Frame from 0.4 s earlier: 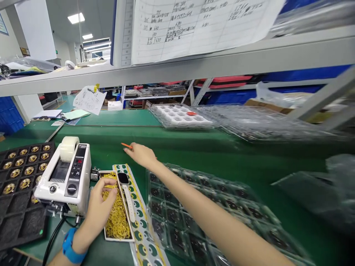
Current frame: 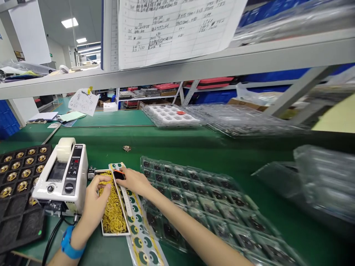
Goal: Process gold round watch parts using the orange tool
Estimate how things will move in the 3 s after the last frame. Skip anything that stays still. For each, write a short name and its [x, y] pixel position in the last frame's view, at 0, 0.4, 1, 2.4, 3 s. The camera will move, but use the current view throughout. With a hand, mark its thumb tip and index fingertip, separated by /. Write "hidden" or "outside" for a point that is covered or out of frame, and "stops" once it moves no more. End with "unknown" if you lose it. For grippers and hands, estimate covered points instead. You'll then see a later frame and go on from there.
orange tool: [119, 172] [116, 170] hidden outside outside
smartwatch with white strap: [119, 176] [116, 174] [114, 173] outside outside
left hand: [108, 184]/[111, 182] [107, 183]/[111, 182] [105, 179]/[109, 178] [157, 225]/[153, 213] outside/[179, 240]
right hand: [117, 179]/[121, 175] [115, 176]/[119, 173] [113, 176]/[116, 172] [169, 264]/[179, 235] outside

